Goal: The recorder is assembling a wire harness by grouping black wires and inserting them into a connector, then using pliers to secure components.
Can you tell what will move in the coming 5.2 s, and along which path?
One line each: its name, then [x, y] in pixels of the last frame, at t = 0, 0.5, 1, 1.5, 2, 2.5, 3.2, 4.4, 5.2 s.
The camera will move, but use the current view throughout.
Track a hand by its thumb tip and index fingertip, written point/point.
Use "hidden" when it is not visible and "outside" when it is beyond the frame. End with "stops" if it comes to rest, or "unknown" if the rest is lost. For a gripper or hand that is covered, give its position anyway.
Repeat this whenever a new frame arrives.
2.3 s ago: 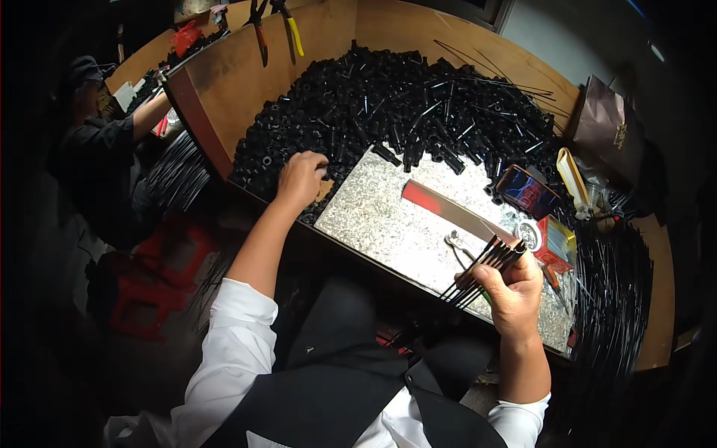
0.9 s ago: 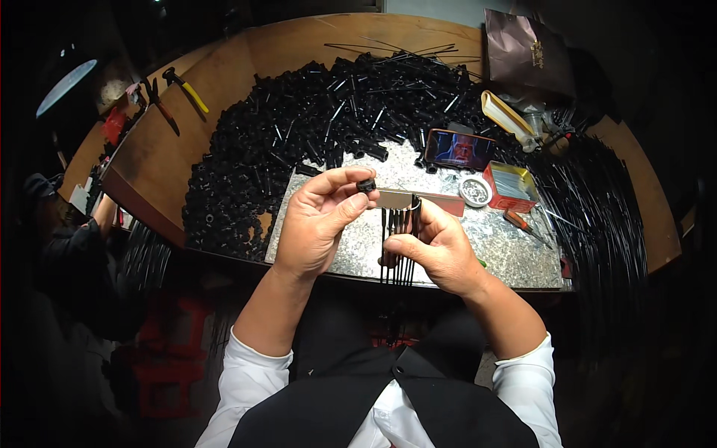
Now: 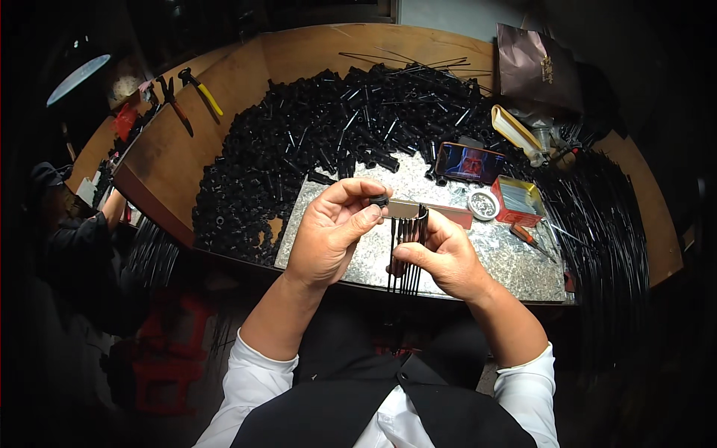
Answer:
black plastic ring connector: [379, 200] [391, 210] [389, 214] [387, 213] [387, 212] [385, 217] [389, 234] [369, 225] [357, 240]
bundle of black wire ribs: [407, 246] [407, 246] [403, 248] [398, 249] [396, 248] [394, 249] [394, 263] [379, 267] [365, 264]
left hand: [378, 211]/[381, 186] [380, 221]/[392, 197] [386, 228]/[392, 206] [381, 224]/[389, 205] [377, 222]/[387, 208] [375, 226]/[387, 201] [374, 241]/[395, 220] [376, 243]/[372, 219] [376, 251]/[371, 215]
right hand: [398, 248]/[391, 217] [399, 249]/[392, 223] [390, 252]/[394, 240] [388, 250]/[385, 236] [387, 248]/[386, 244] [389, 249]/[383, 245] [389, 278]/[375, 260] [372, 257]/[378, 258] [362, 261]/[372, 256]

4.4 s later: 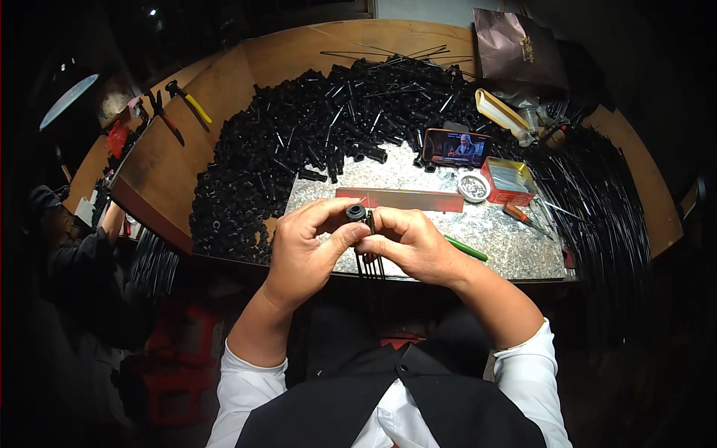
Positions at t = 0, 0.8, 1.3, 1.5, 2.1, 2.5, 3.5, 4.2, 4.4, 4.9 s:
black plastic ring connector: [355, 212] [346, 228] [308, 227] [307, 224] [332, 244] [348, 257] [353, 282] [350, 279] [343, 273] [360, 277]
bundle of black wire ribs: [369, 252] [356, 251] [315, 243] [332, 257] [336, 256] [350, 267] hidden hidden hidden hidden
green-handled pliers: [457, 245] [457, 245] [457, 245] [427, 238] [435, 212] [420, 240] [403, 304] [405, 312] [392, 288] [405, 290]
left hand: [364, 229]/[358, 205] [366, 237]/[358, 202] [321, 224]/[306, 196] [324, 218]/[315, 201] [353, 240]/[348, 246] [390, 278]/[359, 239] [376, 309]/[378, 278] [374, 317]/[377, 284] [373, 307]/[370, 277] [394, 313]/[385, 277]
right hand: [361, 243]/[368, 244] [353, 249]/[364, 244] [411, 255]/[416, 243] [442, 258]/[453, 246] [455, 246]/[460, 249] [461, 246]/[469, 237] [435, 336]/[436, 321] [438, 351]/[432, 327] [436, 315]/[437, 285] [448, 320]/[434, 281]

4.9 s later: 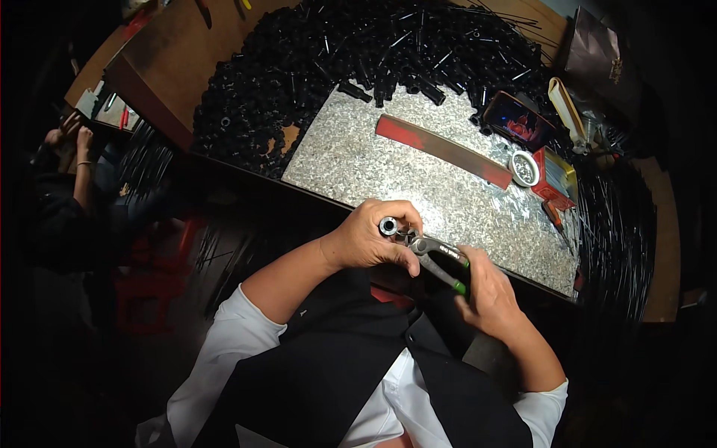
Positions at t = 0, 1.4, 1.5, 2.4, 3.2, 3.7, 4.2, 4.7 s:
black plastic ring connector: [389, 226] [386, 222] [382, 225] [384, 257] [383, 244] [382, 242] [385, 243] [405, 259]
green-handled pliers: [437, 259] [463, 236] [483, 218] [501, 149] [498, 156] [500, 154] [517, 151] [510, 196]
left hand: [416, 280]/[417, 235] [424, 264]/[411, 205] [421, 269]/[408, 208] [414, 319]/[418, 230] [419, 297]/[415, 219] [419, 290]/[412, 217] [427, 291]/[420, 214] [443, 305]/[444, 209]
right hand: [459, 300]/[461, 254] [481, 249]/[486, 247] [502, 228]/[506, 227] [525, 168]/[521, 164] [516, 171]/[521, 166] [519, 173]/[524, 164] [516, 170]/[516, 173] [458, 215]/[453, 215]

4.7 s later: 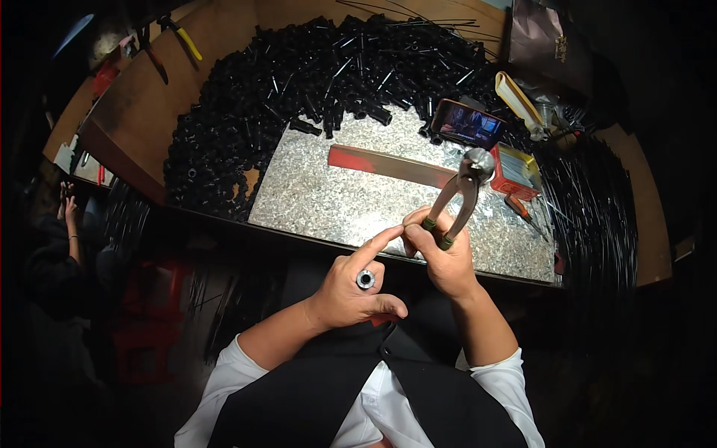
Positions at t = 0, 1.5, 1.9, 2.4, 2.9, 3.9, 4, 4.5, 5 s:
black plastic ring connector: [365, 279] [340, 265] hidden hidden hidden [311, 253] [309, 253] [324, 255] [331, 258]
green-handled pliers: [457, 202] [369, 255] [358, 265] [357, 271] [363, 277] [394, 258] [395, 261] [393, 266] [398, 263]
left hand: [409, 316]/[397, 227] [381, 295]/[364, 224] [381, 296]/[363, 221] [384, 292]/[361, 220] [377, 280]/[358, 217] [356, 289]/[339, 209] [355, 288]/[339, 210] [375, 289]/[349, 220] [385, 282]/[355, 224]
right hand: [411, 229]/[407, 230] [362, 278]/[362, 261] [356, 282]/[359, 264] [357, 282]/[361, 266] [352, 284]/[359, 268] [410, 295]/[400, 245] [419, 296]/[403, 245] [432, 281]/[407, 241] [436, 266]/[414, 236]

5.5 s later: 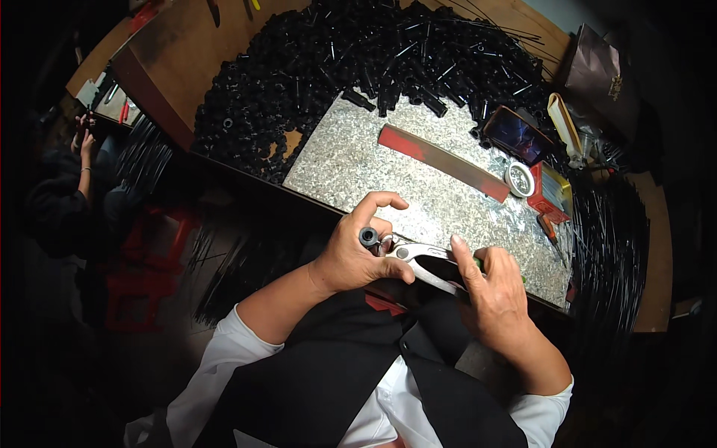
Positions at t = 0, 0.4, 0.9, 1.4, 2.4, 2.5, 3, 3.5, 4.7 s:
black plastic ring connector: [367, 236] [371, 241] [292, 199] hidden hidden hidden hidden hidden hidden
green-handled pliers: [428, 262] [424, 270] [455, 247] [499, 230] stops
bundle of black wire ribs: hidden hidden hidden hidden hidden hidden [653, 227] [658, 221] [454, 131]
left hand: [413, 288]/[401, 205] [416, 269]/[407, 216] [302, 210]/[311, 155] [97, 158]/[120, 124] [302, 222]/[300, 215] [306, 223]/[303, 216] [332, 232]/[323, 222] [346, 259]/[342, 237] [481, 247]/[483, 119]
right hand: [469, 278]/[454, 239] [467, 294]/[446, 258] [463, 283]/[474, 235] [580, 265]/[590, 249] [610, 295]/[614, 292] [615, 289]/[620, 288] [652, 254]/[653, 264] [662, 250]/[664, 263] [494, 216]/[508, 206]

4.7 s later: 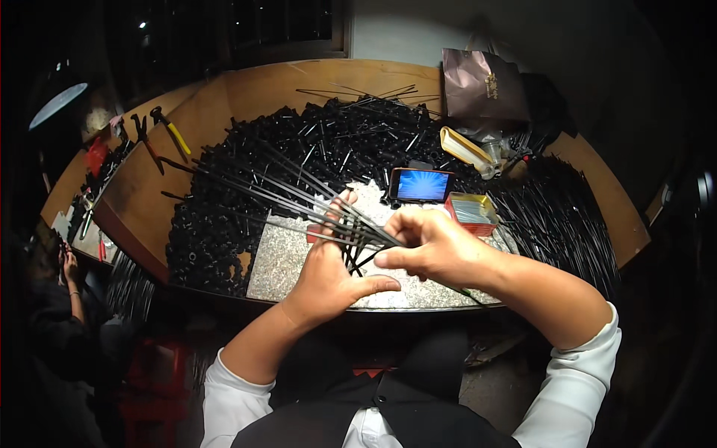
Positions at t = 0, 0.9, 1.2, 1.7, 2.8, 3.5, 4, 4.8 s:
bundle of black wire ribs: [330, 218] [373, 242] [356, 203] [334, 313] [362, 288] [364, 267] stops
single black wire rib: hidden hidden hidden hidden [379, 315] [528, 191] hidden hidden
left hand: [392, 288]/[352, 198] [334, 185]/[335, 182] [356, 166]/[363, 148] [354, 337]/[373, 297] [359, 308]/[375, 279] [376, 326]/[374, 274] [363, 316]/[374, 272] [352, 303]/[373, 273]
right hand: [380, 262]/[390, 250] [418, 309]/[412, 309] [403, 306]/[399, 309] [378, 340]/[375, 338] [384, 327]/[386, 320] [534, 217]/[535, 216] [519, 221]/[519, 217] [479, 219]/[483, 213]

